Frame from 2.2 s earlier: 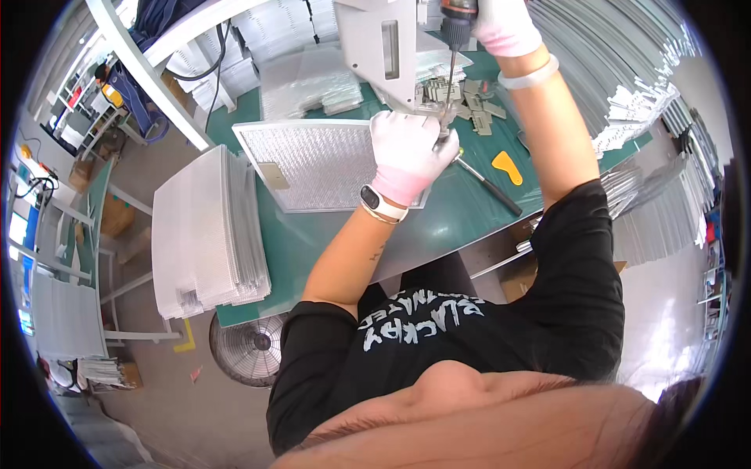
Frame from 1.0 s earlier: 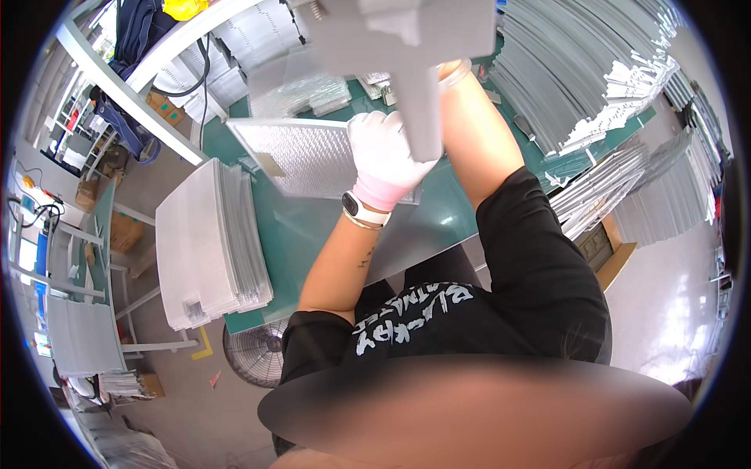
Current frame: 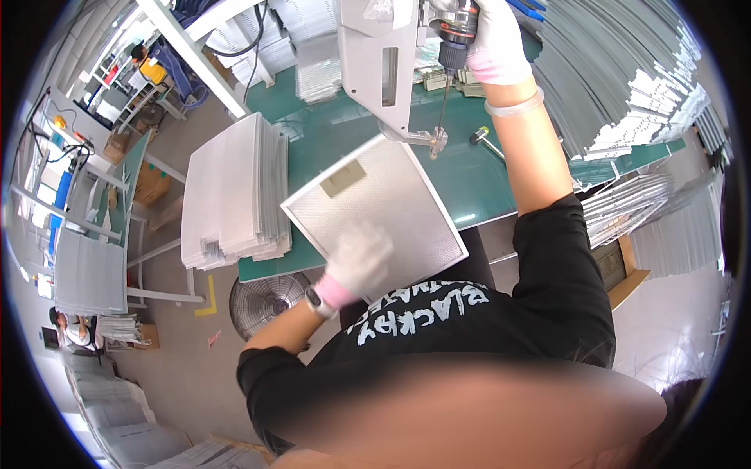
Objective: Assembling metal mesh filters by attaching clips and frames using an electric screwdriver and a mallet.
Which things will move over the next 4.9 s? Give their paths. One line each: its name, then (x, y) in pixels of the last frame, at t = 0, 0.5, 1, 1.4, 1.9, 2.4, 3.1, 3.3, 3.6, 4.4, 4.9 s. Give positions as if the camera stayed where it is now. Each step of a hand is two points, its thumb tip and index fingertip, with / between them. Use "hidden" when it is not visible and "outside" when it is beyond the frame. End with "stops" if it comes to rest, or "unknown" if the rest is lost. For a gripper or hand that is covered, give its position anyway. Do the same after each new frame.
framed metal mesh filter: (378, 217) (431, 255) (432, 259) (436, 258) (449, 258) (453, 261) (387, 189) (390, 205) stops
orange electric screwdriver with screw feeder: (455, 26) (466, 100) (463, 114) (451, 116) (440, 118) (449, 126) (523, 36) (520, 32) (516, 26) (505, 11) (505, 11)
black-handled mallet: (495, 149) (495, 149) (495, 149) (495, 149) (495, 149) (495, 149) (495, 149) (495, 149) (492, 150) (369, 132) (354, 156)
left hand: (384, 262)/(387, 240) (417, 248)/(404, 240) (417, 252)/(406, 237) (426, 246)/(410, 239) (430, 254)/(419, 245) (438, 251)/(434, 232) (364, 118)/(355, 101) (351, 161)/(347, 143) (327, 260)/(321, 246) (348, 280)/(355, 273) (344, 284)/(354, 276)
right hand: outside (475, 49)/(458, 45) (498, 69)/(476, 39) (442, 65)/(439, 70) (412, 129)/(406, 78) (433, 157)/(403, 98) outside (530, 69)/(545, 44) (499, 163)/(496, 143) (381, 146)/(367, 123) (367, 169)/(351, 153)

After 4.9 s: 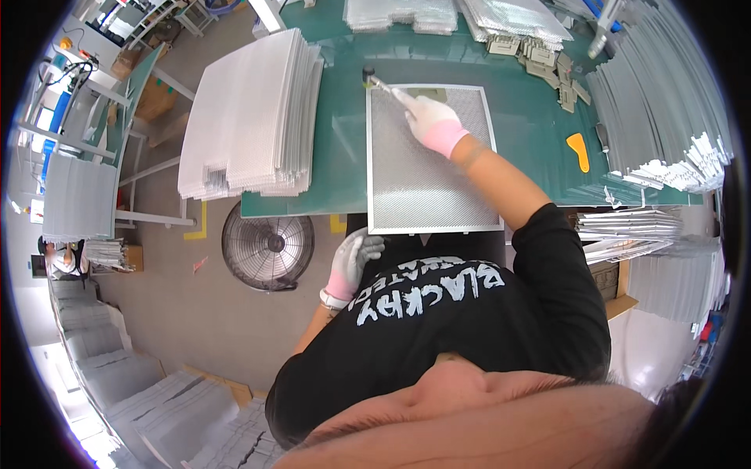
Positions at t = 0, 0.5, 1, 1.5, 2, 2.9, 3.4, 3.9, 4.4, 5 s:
framed metal mesh filter: (429, 162) (442, 128) (442, 128) (442, 128) (438, 171) hidden hidden hidden hidden hidden
black-handled mallet: (401, 100) (430, 166) (439, 182) (535, 220) (552, 155) (546, 155) stops
fine notched mesh sheet: hidden hidden hidden hidden hidden (245, 109) (241, 112) (195, 83) (185, 88) (438, 112)
left hand: (358, 236)/(370, 227) (377, 236)/(390, 217) (372, 217)/(384, 208) (426, 191)/(437, 177) (438, 245)/(434, 243) (279, 122)/(238, 102) (267, 153)/(228, 149) (164, 135)/(163, 137) (151, 134)/(151, 138) (450, 200)/(434, 169)
right hand: (411, 117)/(397, 95) (445, 188)/(430, 159) (461, 205)/(445, 178) (535, 243)/(534, 216) (556, 172)/(559, 150) unknown

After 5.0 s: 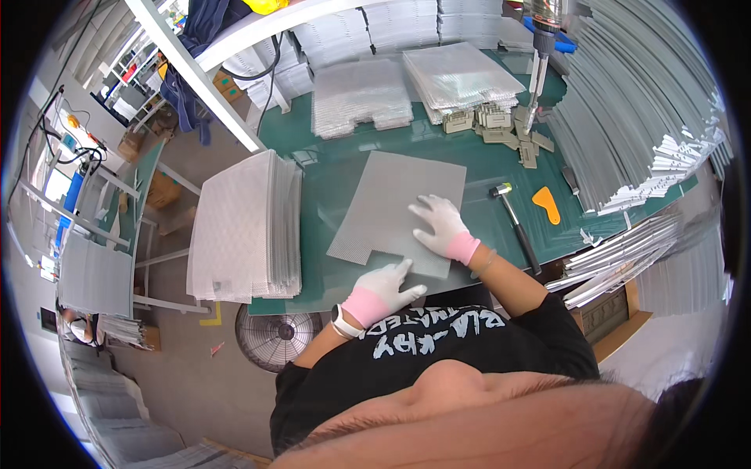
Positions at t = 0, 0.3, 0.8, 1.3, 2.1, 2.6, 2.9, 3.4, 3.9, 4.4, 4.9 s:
fine notched mesh sheet: (399, 213) (404, 214) (390, 202) (382, 208) (390, 201) (390, 201) (390, 201) (390, 201) hidden hidden hidden
coarse notched mesh sheet: (359, 91) (359, 91) (365, 89) (345, 91) (345, 83) (334, 88) (341, 89) (380, 172) (387, 203) (389, 201) (402, 211)
left hand: (421, 288)/(406, 261) (378, 158)/(368, 151) (328, 85)/(319, 82) (299, 96)/(297, 84) (302, 102)/(302, 94) (301, 115)/(295, 103) (295, 110)/(294, 101) (352, 226)/(326, 208) (364, 243)/(337, 223) (365, 242)/(336, 221) (372, 253)/(358, 220)
right hand: (420, 228)/(416, 204) (429, 237)/(413, 218) (416, 227)/(401, 208) (407, 227)/(391, 209) (433, 85)/(426, 72) (434, 65)/(431, 49) (472, 75)/(473, 59) (443, 210)/(461, 162) (439, 227)/(450, 192) (439, 227)/(443, 203) (491, 108)/(489, 91)

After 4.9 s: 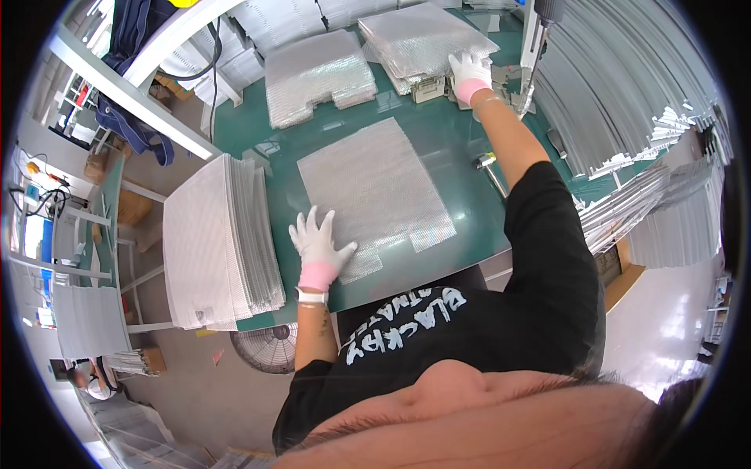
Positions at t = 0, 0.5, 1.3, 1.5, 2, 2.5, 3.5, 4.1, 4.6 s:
coarse notched mesh sheet: (375, 197) (352, 196) hidden hidden hidden hidden hidden hidden hidden
coarse notched mesh sheet: (425, 38) (321, 142) (367, 190) (366, 197) (372, 199) (385, 229) (381, 227) (383, 237) (381, 234)
grey-beige latch clip: hidden hidden hidden hidden hidden (500, 118) (441, 301) (413, 294) (409, 299)
left hand: (351, 246)/(330, 214) (383, 219)/(352, 181) (354, 233)/(316, 210) (355, 234)/(319, 214) (352, 232)/(317, 208) (363, 276)/(347, 249) (378, 290)/(388, 285) (391, 302)/(400, 297) (397, 300)/(408, 301)
right hand: (460, 71)/(455, 53) (415, 170)/(398, 140) (422, 199)/(431, 155) (419, 199)/(425, 165) (420, 197)/(425, 171) (511, 123)/(511, 114) (441, 304)/(436, 293) (422, 295)/(414, 296) (430, 280)/(425, 285)

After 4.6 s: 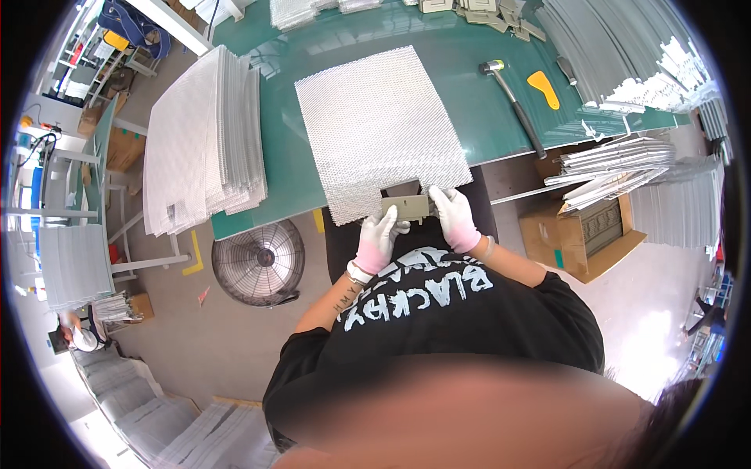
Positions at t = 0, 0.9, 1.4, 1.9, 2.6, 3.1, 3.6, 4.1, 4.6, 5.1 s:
coarse notched mesh sheet: (379, 129) (378, 121) (386, 118) (408, 117) (410, 142) (410, 141) (408, 139) (412, 104) (402, 89) (402, 89)
grey-beige latch clip: (406, 208) (394, 198) (398, 197) (443, 191) (460, 199) (459, 198) (450, 190) (438, 161) (407, 133) (407, 133)
aluminium frame strip: (530, 193) (530, 193) (530, 193) (530, 193) (530, 193) (530, 193) (530, 193) (542, 190) (555, 184) (536, 182)
left hand: (392, 206)/(404, 210) (375, 206)/(386, 200) (375, 210)/(391, 205) (433, 162)/(440, 127) (446, 184)/(449, 151) (448, 181)/(448, 152) (436, 172)/(439, 146) (435, 170)/(440, 136) (462, 209)/(473, 198) (438, 190)/(446, 164)
right hand: (430, 189)/(424, 195) (419, 180)/(411, 189) (414, 190)/(398, 197) (451, 183)/(436, 185) (465, 187)/(454, 190) (460, 182)/(452, 181) (439, 178)/(427, 187) (507, 211)/(502, 199) (489, 206)/(487, 187) (554, 165)/(542, 157)

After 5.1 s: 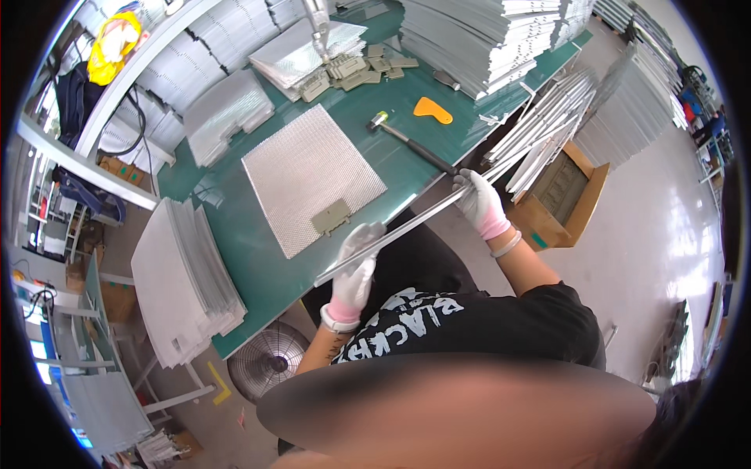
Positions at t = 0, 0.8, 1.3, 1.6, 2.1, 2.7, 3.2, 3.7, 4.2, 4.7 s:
coarse notched mesh sheet: (312, 178) (312, 178) (312, 178) (295, 173) (283, 183) (282, 183) (266, 153) (166, 71) (210, 105) (223, 140)
grey-beige latch clip: (331, 217) (331, 217) (331, 217) (305, 219) (303, 216) (310, 216) (318, 213) (232, 163) (278, 190) (286, 215)
aluminium frame strip: (452, 199) (440, 303) (436, 289) (442, 292) (450, 279) (447, 272) (439, 290) (374, 222) (369, 208) (343, 217)
left hand: (366, 254)/(366, 228) (247, 297)/(275, 289) (359, 258)/(373, 246) (337, 191)/(351, 178) (344, 177)/(351, 172) (261, 249)/(256, 235) (259, 260)/(226, 242) (164, 208)/(159, 197) (230, 227)/(217, 221) (192, 222)/(177, 207)
right hand: (472, 171)/(459, 171) (483, 82)/(466, 92) (362, 202)/(357, 199) (390, 212)/(383, 187) (373, 199)/(360, 182) (348, 178)/(346, 173) (373, 172)/(357, 152) (302, 98)/(319, 106) (330, 143)/(325, 124) (317, 95)/(328, 93)

